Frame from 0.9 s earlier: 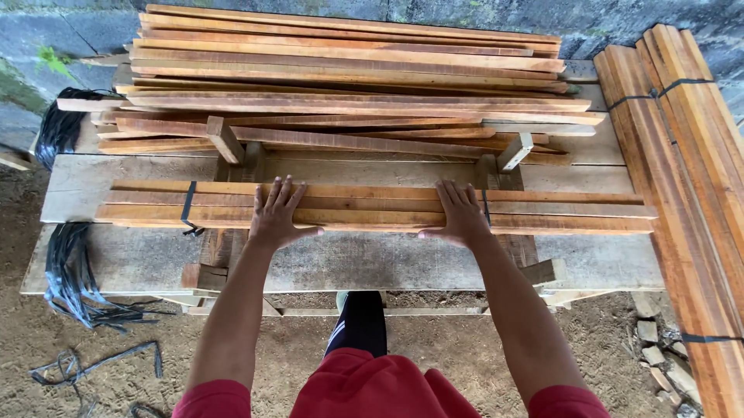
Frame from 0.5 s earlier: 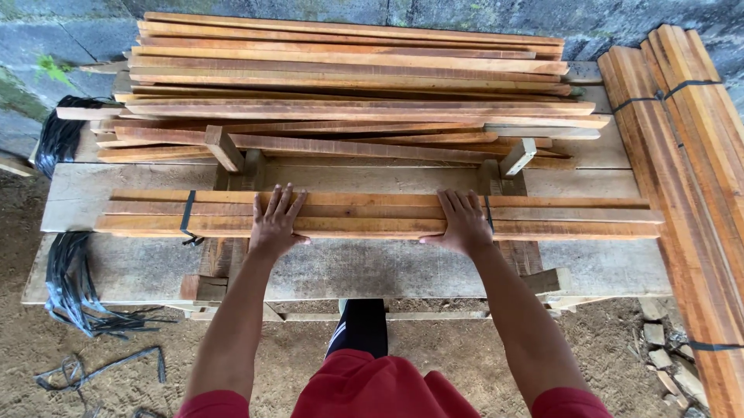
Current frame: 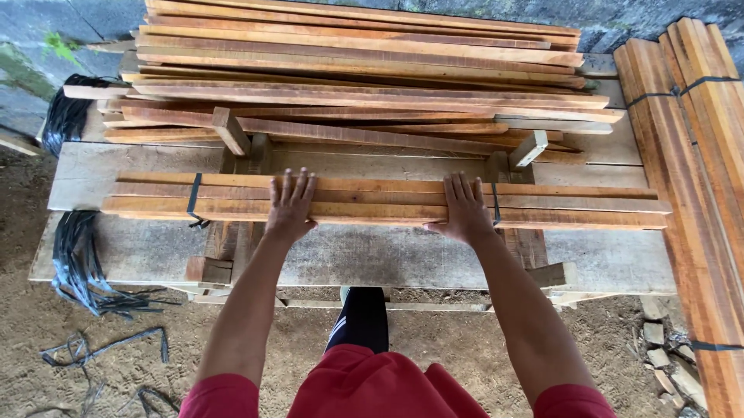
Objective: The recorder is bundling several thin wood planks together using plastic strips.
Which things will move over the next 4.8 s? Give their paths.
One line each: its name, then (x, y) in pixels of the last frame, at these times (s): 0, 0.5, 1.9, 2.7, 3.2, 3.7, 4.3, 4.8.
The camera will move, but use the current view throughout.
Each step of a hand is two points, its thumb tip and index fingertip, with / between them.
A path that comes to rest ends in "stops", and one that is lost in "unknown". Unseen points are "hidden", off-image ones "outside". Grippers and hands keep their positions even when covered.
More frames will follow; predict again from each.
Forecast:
left hand: (312, 226)/(313, 176) (353, 222)/(376, 188) (300, 205)/(314, 188) (290, 220)/(315, 192) (295, 221)/(311, 183) (303, 210)/(301, 168) (303, 214)/(300, 176) (369, 216)/(371, 176)
right hand: (428, 229)/(446, 179) (407, 222)/(393, 184) (453, 222)/(450, 192) (457, 220)/(450, 192) (469, 222)/(456, 188) (444, 209)/(456, 168) (443, 217)/(458, 179) (403, 214)/(410, 171)

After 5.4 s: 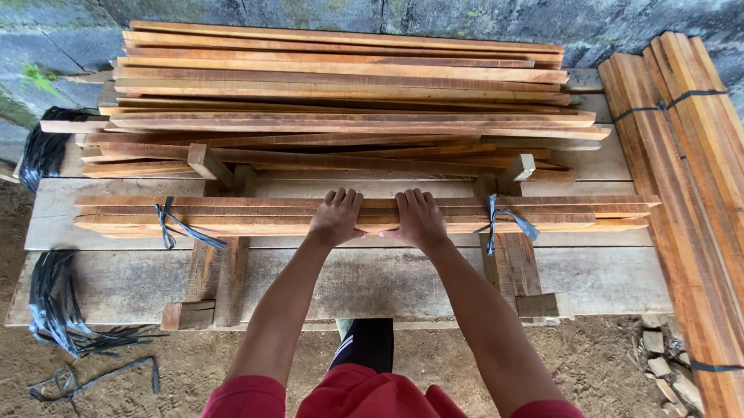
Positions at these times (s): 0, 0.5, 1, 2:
left hand: (356, 235)/(356, 200) (354, 232)/(355, 195) (302, 236)/(290, 196) (302, 239)/(292, 202)
right hand: (388, 229)/(400, 199) (393, 233)/(398, 196) (431, 230)/(446, 196) (432, 231)/(444, 198)

